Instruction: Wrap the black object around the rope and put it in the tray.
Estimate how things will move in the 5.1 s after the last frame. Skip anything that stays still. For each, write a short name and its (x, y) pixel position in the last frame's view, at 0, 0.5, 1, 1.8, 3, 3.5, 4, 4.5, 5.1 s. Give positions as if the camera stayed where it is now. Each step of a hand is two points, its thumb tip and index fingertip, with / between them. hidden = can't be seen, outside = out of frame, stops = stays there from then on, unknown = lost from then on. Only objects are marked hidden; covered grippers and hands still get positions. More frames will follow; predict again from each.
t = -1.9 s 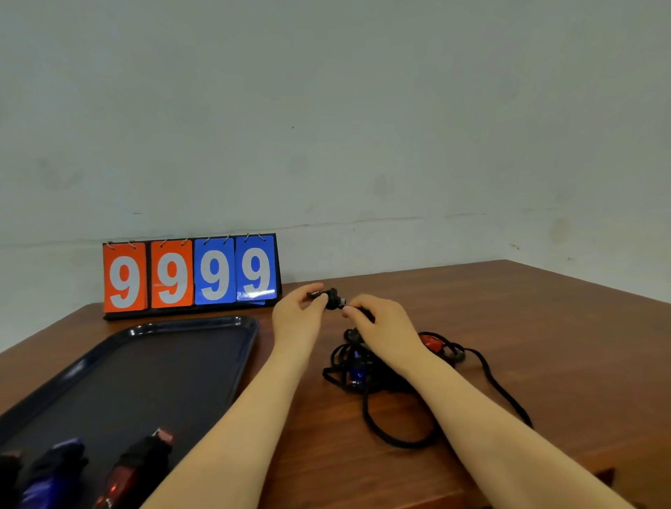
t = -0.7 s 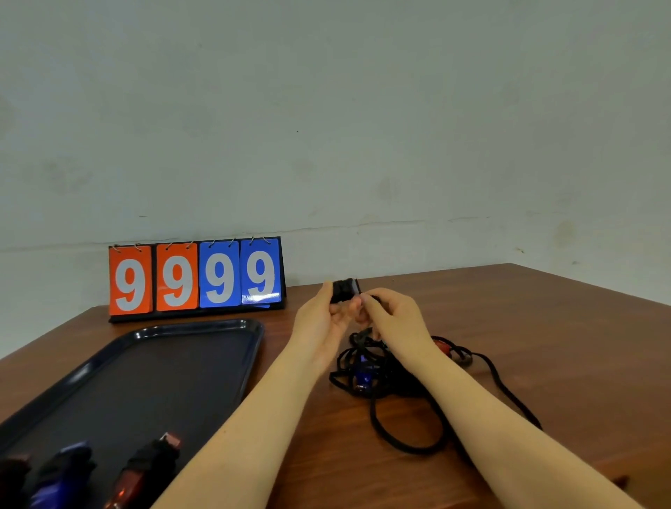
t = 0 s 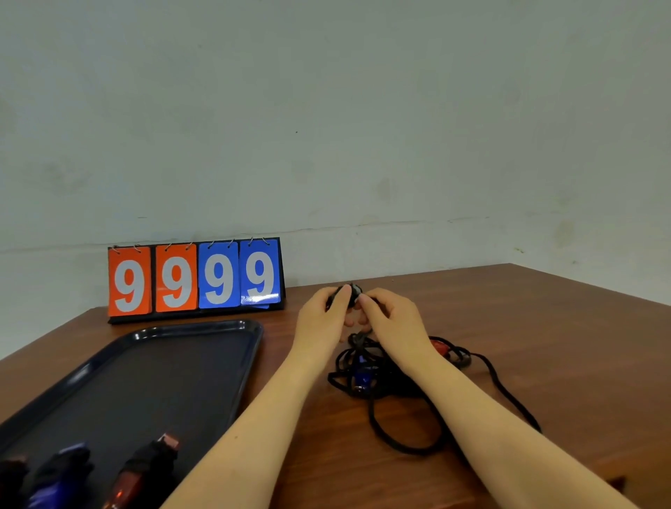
black whistle with cord: (347, 295) (342, 299) (351, 310) (348, 311) (352, 315) (345, 311) stops
left hand: (348, 285)/(356, 289) (336, 287)/(351, 297) (347, 294)/(354, 301) (344, 294)/(350, 300) (347, 297)/(351, 310) (346, 295)/(348, 307) (345, 296)/(348, 307) (347, 287)/(353, 302) (340, 296)/(358, 317)
right hand: (362, 295)/(351, 306) (360, 296)/(360, 296) (360, 300)/(357, 301) (363, 303)/(356, 303) (361, 304)/(351, 310) (352, 308)/(348, 307) (357, 309)/(352, 306) (352, 298)/(347, 299) (350, 301)/(340, 313)

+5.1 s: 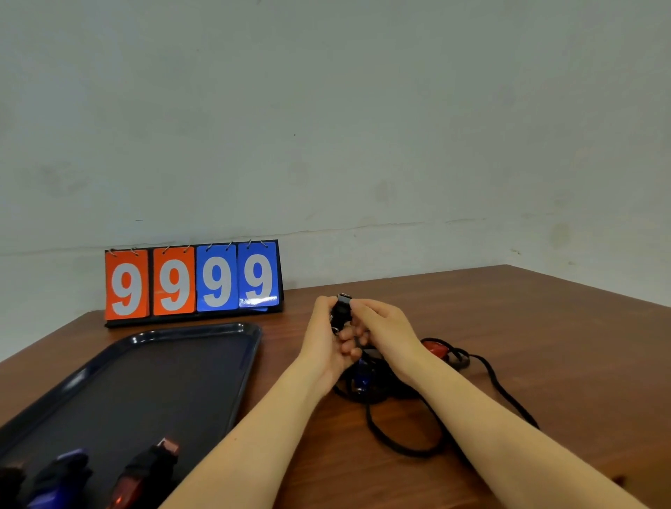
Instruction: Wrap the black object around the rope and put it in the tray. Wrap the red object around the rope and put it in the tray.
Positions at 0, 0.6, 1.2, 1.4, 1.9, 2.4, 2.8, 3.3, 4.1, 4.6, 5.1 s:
black whistle with cord: (341, 313) (343, 314) (349, 306) (363, 294) (306, 294) (143, 372) (59, 431) (66, 430) (79, 410) stops
left hand: (339, 298)/(358, 319) (340, 299)/(354, 312) (343, 294)/(374, 302) (337, 298)/(356, 312) (260, 267)/(265, 264) outside/(9, 397) outside/(14, 412) outside/(15, 408) (36, 409)/(39, 400) (332, 352)/(345, 344) (374, 337)/(382, 337)
right hand: (349, 303)/(339, 315) (354, 303)/(343, 297) (352, 298)/(343, 297) (364, 290)/(359, 287) (306, 284)/(305, 286) (139, 358)/(147, 371) (41, 420)/(74, 420) (63, 404)/(80, 423) (146, 335)/(143, 348) (408, 339)/(406, 331) (441, 351)/(443, 337)

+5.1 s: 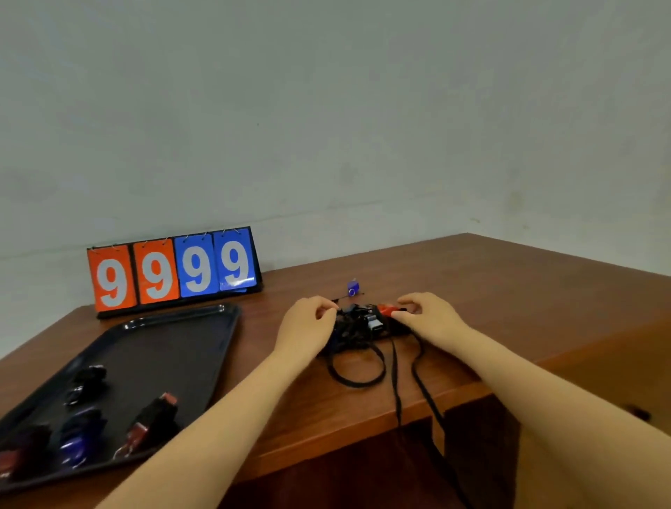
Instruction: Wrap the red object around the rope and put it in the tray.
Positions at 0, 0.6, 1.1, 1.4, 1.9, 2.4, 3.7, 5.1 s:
red whistle with black cord: (389, 311) (388, 311) (403, 278) (376, 244) (344, 275) (379, 235) (265, 266) (329, 287)
left hand: (332, 305)/(341, 304) (382, 307)/(380, 301) (340, 300)/(334, 302) (298, 296)/(301, 297) (322, 269)/(325, 277) (312, 270)/(322, 272) (259, 266)/(268, 267) (339, 266)/(349, 278)
right hand: (391, 311)/(395, 300) (389, 310)/(392, 307) (409, 277)/(404, 282) (373, 241)/(371, 255) (351, 268)/(348, 265) (388, 237)/(378, 235) (405, 227)/(396, 231) (355, 254)/(358, 274)

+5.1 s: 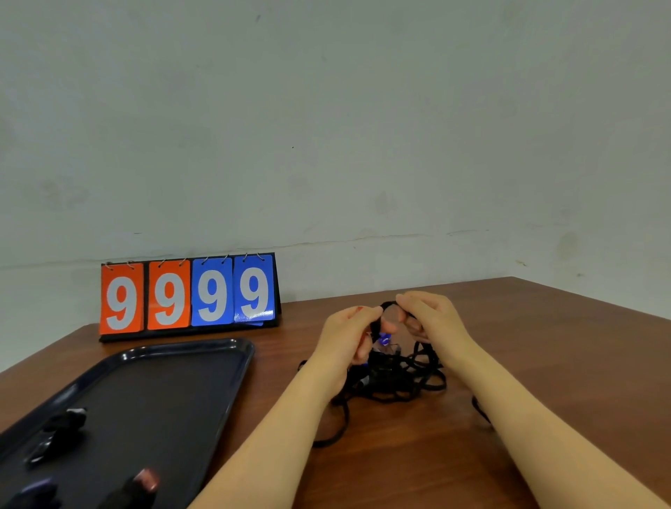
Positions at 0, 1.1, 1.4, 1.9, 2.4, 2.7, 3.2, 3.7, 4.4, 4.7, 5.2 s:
red whistle with black cord: (364, 334) (340, 306) (308, 296) (335, 287) (354, 336) (362, 330) (350, 311) (340, 312) (382, 304) (360, 313) (378, 342)
left hand: (379, 308)/(389, 324) (367, 297)/(372, 312) (309, 272)/(327, 298) (329, 263)/(342, 277) (367, 332)/(374, 329) (368, 325)/(371, 317) (349, 307)/(351, 305) (338, 304)/(337, 303) (369, 298)/(377, 291) (352, 303)/(354, 295) (372, 326)/(378, 317)
right hand: (397, 295)/(401, 321) (381, 304)/(369, 315) (430, 303)/(423, 299) (343, 333)/(337, 346) (421, 293)/(416, 303) (424, 294)/(413, 294) (363, 335)/(355, 344) (369, 334)/(364, 346) (375, 316)/(368, 332) (364, 330)/(350, 340) (391, 303)/(383, 321)

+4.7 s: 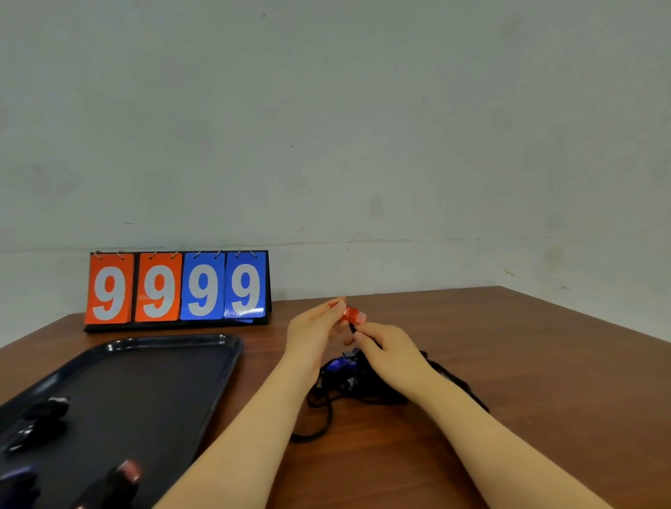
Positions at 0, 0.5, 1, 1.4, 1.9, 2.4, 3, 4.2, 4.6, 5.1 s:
red whistle with black cord: (350, 314) (367, 343) (378, 298) (352, 319) (373, 315) (351, 310) (380, 318) (357, 328) (366, 317) (359, 301)
left hand: (343, 304)/(346, 297) (362, 327)/(368, 319) (367, 296)/(376, 287) (347, 308)/(349, 295) (362, 307)/(372, 298) (344, 302)/(346, 289) (371, 309)/(380, 298) (357, 312)/(365, 304) (360, 301)/(373, 306) (349, 299)/(359, 299)
right hand: (354, 331)/(339, 341) (382, 306)/(373, 323) (378, 303)/(378, 324) (354, 331)/(339, 342) (385, 298)/(385, 323) (355, 327)/(348, 346) (395, 298)/(390, 323) (365, 312)/(360, 325) (378, 302)/(377, 328) (367, 316)/(355, 316)

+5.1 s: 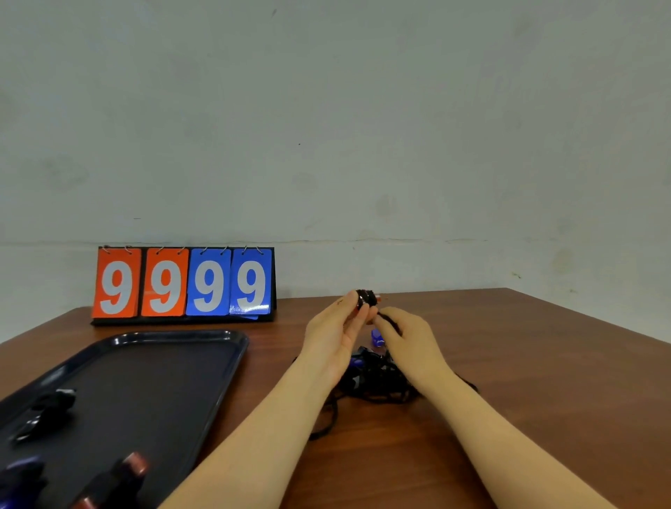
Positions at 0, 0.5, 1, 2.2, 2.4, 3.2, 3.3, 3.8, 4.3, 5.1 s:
red whistle with black cord: (366, 299) (359, 314) (388, 311) (362, 318) (368, 318) (365, 316) (363, 313) (365, 312) (365, 314) (359, 318)
left hand: (356, 297)/(366, 298) (355, 305)/(356, 296) (374, 301)/(389, 306) (358, 302)/(361, 303) (361, 303)/(364, 304) (357, 309)/(371, 307) (361, 308)/(374, 305) (366, 307)/(379, 305) (362, 301)/(379, 325) (359, 299)/(374, 315)
right hand: (374, 314)/(361, 315) (370, 319)/(368, 328) (385, 309)/(375, 320) (376, 314)/(370, 315) (382, 308)/(377, 312) (380, 306)/(371, 307) (379, 307)/(372, 303) (384, 310)/(373, 304) (377, 312)/(370, 310) (372, 306)/(362, 304)

